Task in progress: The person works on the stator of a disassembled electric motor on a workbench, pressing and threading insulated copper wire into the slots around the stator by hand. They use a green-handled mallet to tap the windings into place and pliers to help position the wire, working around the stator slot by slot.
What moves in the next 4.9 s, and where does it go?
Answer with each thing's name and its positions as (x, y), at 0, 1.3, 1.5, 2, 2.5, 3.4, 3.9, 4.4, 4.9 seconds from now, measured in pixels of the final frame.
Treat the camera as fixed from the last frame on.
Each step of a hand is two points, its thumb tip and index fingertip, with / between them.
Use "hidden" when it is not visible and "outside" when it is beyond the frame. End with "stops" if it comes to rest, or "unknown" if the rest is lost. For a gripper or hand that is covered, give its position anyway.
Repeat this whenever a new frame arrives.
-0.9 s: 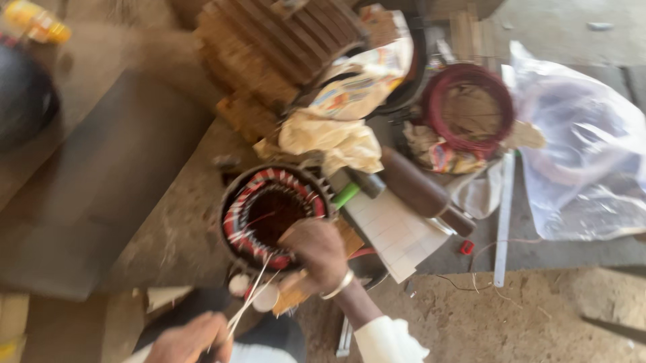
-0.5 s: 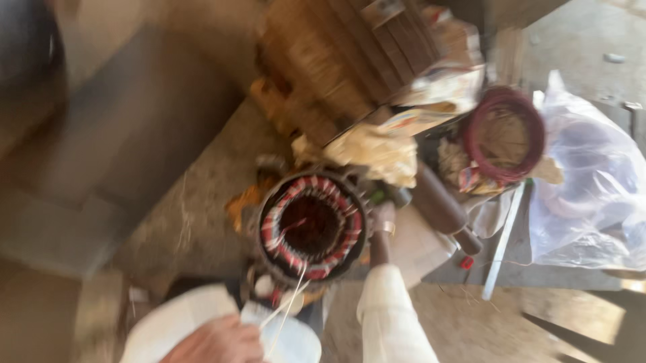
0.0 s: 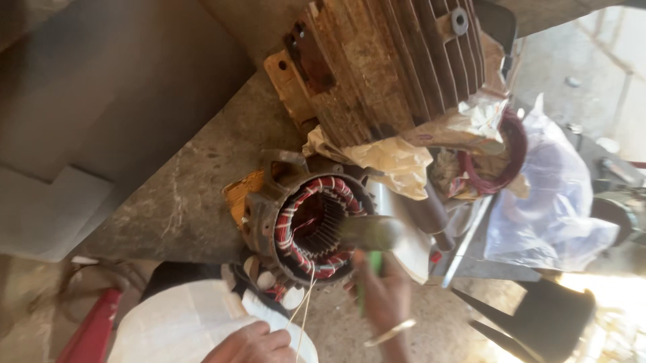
green-handled mallet: (371, 247) (394, 237) (362, 254) (436, 277) (360, 260) (340, 270) (411, 257) (369, 298) (341, 258)
white binding string: (303, 308) (327, 319) (323, 316) (307, 305) (288, 294) (300, 313) (303, 314) (306, 315) (310, 317)
left hand: outside outside outside outside (279, 322)/(260, 330) outside (358, 310)/(333, 320) (345, 301)/(321, 317) outside
right hand: (362, 256)/(358, 266) (385, 272)/(385, 272) (383, 278)/(381, 267) (396, 283)/(395, 276) (342, 284)/(349, 273) (361, 265)/(353, 279) (372, 282)/(360, 287) (344, 314)/(341, 302) (335, 269)/(336, 285)

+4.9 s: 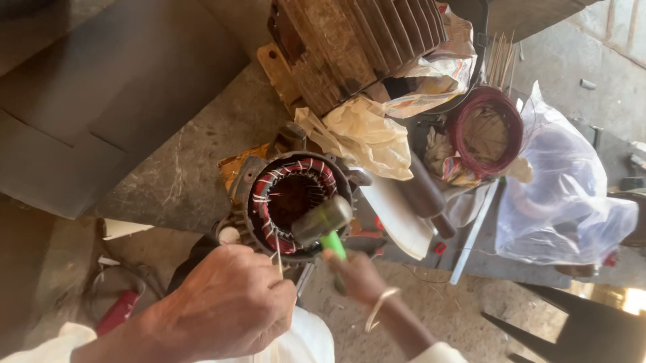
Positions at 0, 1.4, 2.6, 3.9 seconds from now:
green-handled mallet: (328, 232) (361, 218) stops
white binding string: (278, 254) (290, 205) (245, 197) (302, 191)
left hand: (287, 306)/(266, 305) (343, 168)/(335, 171) (231, 183)/(227, 191) (381, 166)/(384, 148)
right hand: (325, 246)/(327, 264) (257, 269)/(280, 227) (246, 243)/(266, 215) (252, 248)/(282, 228)

